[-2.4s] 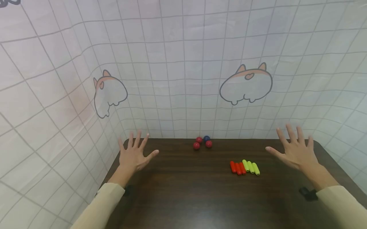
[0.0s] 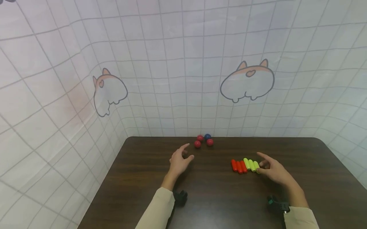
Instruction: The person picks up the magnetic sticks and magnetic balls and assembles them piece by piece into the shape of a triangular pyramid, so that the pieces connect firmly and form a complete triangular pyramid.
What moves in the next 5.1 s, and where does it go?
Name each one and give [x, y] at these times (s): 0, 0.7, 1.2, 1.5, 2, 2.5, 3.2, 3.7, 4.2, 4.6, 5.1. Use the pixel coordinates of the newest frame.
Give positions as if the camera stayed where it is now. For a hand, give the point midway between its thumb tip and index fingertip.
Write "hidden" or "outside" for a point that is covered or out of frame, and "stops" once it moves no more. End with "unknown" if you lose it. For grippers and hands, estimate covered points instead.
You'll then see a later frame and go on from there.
red magnetic ball: [197, 144] [197, 144] [197, 144] [197, 144] [197, 146] [198, 152] [193, 160] [196, 162] [199, 163] stops
yellow magnetic stick: [257, 166] [260, 165] [265, 163] [264, 163] [259, 161] [250, 161] [229, 163] [215, 163] [211, 166] stops
left hand: [190, 148] [194, 145] [197, 143] [198, 142] [198, 144] [198, 150] [195, 159] [197, 160] [200, 162] stops
right hand: [253, 159] [255, 161] [261, 161] [259, 160] [254, 159] [246, 159] [226, 162] [213, 162] [209, 164] stops

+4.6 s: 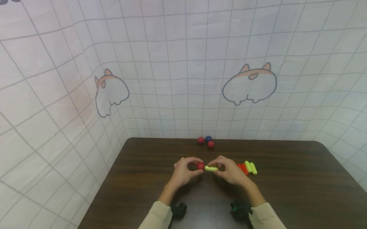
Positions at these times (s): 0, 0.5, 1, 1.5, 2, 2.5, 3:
red magnetic ball: [201, 167] [200, 167] [199, 168] [198, 169] [191, 168] stops
yellow magnetic stick: [211, 169] [211, 167] [210, 167] [208, 169] [201, 168] stops
left hand: [202, 165] [202, 165] [202, 166] [201, 167] [194, 167] stops
right hand: [210, 167] [211, 165] [211, 165] [209, 166] [214, 162] [217, 160] [218, 149]

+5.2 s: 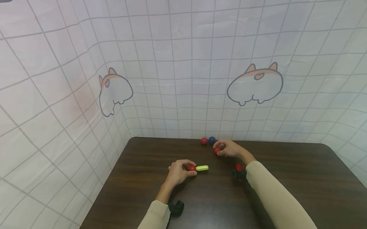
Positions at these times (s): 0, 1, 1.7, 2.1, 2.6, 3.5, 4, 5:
red magnetic ball: [192, 169] [192, 169] [192, 168] [192, 169] [192, 169] hidden hidden [191, 180]
yellow magnetic stick: [202, 168] [202, 168] [202, 168] [202, 168] [202, 168] [202, 169] [199, 170] [194, 169]
red magnetic ball: [217, 150] [218, 161] [214, 166] [213, 167] [213, 166] [211, 166] [207, 166] [197, 161]
right hand: [214, 149] [215, 160] [210, 164] [209, 165] [209, 165] [210, 164] [208, 164] [227, 150]

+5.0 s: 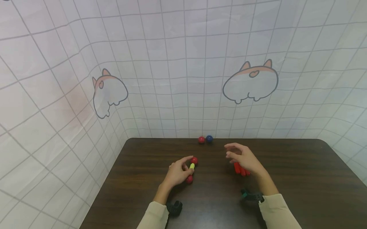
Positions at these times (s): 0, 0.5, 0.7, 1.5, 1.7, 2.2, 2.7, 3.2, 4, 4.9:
yellow magnetic stick: [255, 168] [255, 168] [255, 168] [255, 167] [256, 167] [260, 166] [260, 161] [255, 160] [241, 162] [214, 168]
right hand: [224, 149] [246, 148] [250, 152] [251, 163] [252, 164] [255, 163] [254, 158] [250, 157] [237, 159] [212, 164]

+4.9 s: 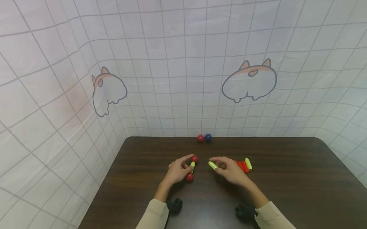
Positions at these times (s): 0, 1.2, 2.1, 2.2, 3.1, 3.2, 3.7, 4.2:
red magnetic ball: [190, 177] [189, 178] [190, 178] [190, 178] [201, 180] [201, 181] [204, 183] [205, 183]
yellow magnetic stick: [192, 167] [192, 167] [192, 167] [192, 167] [197, 170] [197, 171] [198, 173] [199, 174]
yellow magnetic stick: [213, 166] [201, 165] [199, 166] [200, 166] stops
right hand: [211, 163] [199, 162] [199, 164] [199, 164] [203, 162] stops

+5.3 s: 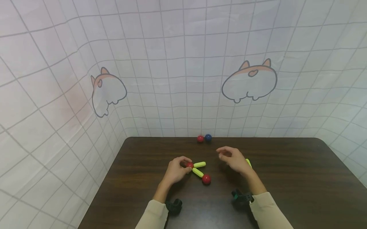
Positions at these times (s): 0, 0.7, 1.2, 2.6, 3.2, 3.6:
blue magnetic ball: [208, 137] [208, 137] [208, 137] [216, 145] [217, 148] [215, 153]
right hand: [217, 152] [216, 146] [210, 137] [213, 145] [214, 148] [212, 152]

